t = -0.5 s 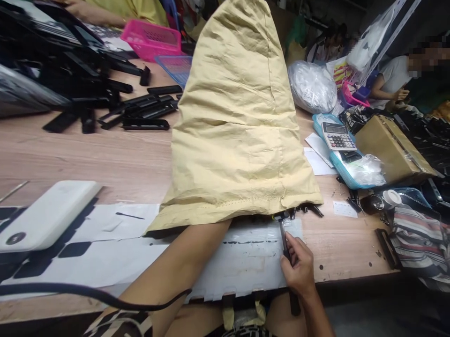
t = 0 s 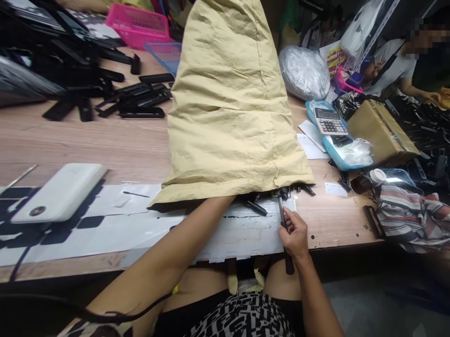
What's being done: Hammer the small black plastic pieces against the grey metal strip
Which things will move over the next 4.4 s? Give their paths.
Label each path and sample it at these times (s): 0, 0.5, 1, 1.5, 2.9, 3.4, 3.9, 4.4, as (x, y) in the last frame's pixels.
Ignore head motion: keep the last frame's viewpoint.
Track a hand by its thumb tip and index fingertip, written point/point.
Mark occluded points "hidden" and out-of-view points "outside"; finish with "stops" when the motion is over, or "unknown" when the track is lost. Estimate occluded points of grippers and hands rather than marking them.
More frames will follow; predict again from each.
small metal hammer with black grip: (284, 228) (327, 215) (323, 220) (315, 230) stops
large yellow cloth sack: hidden (231, 108) (231, 107) (217, 103) (216, 97) (219, 107) stops
right hand: (282, 227)/(281, 208) (326, 219)/(325, 206) (311, 180)/(310, 172) (295, 155)/(288, 158) (292, 168)/(286, 163) (311, 186)/(315, 174) (306, 186)/(310, 177) (286, 200)/(295, 186)

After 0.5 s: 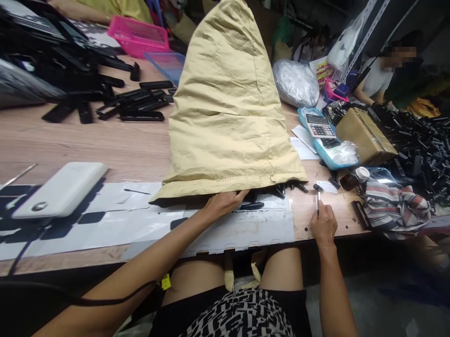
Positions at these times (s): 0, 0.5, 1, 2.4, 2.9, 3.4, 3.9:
small metal hammer with black grip: (319, 209) (314, 210) (306, 213) stops
large yellow cloth sack: (229, 112) (229, 112) (218, 107) (217, 103) (220, 111) stops
right hand: (318, 213)/(317, 201) (303, 177)/(302, 170) (288, 152)/(282, 156) (285, 165)/(280, 161) (304, 184)/(307, 172) (299, 183)/(302, 176) (280, 196)/(289, 184)

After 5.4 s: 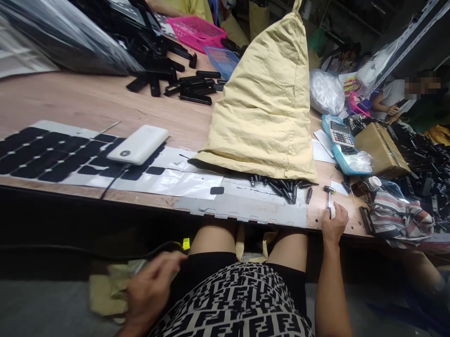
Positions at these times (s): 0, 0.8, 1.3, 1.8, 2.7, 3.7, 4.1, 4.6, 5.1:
small metal hammer with black grip: (332, 209) (329, 208) (334, 205) (316, 209) (281, 218) (279, 217) (277, 218) (276, 218) (286, 215)
small black plastic piece: (309, 195) (283, 195) (265, 196) stops
left hand: (178, 252)/(191, 256) (318, 200)/(318, 198) (267, 198)/(268, 195) (268, 200)/(267, 194) (266, 200)/(268, 196) stops

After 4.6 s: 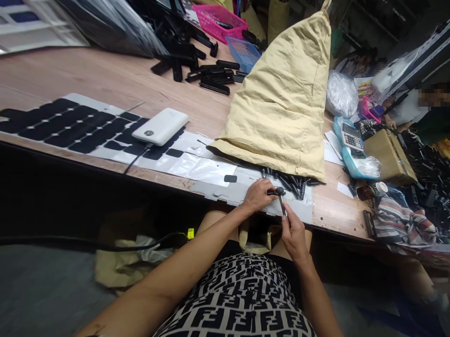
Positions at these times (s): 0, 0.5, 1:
small metal hammer with black grip: (285, 213) (294, 210) (323, 204)
small black plastic piece: (274, 192) (275, 193) (269, 181)
left hand: (275, 195)/(275, 193) (276, 195)/(275, 193) (270, 183)/(269, 185)
right hand: (284, 217)/(283, 202) (293, 213)/(293, 200) (320, 194)/(318, 198)

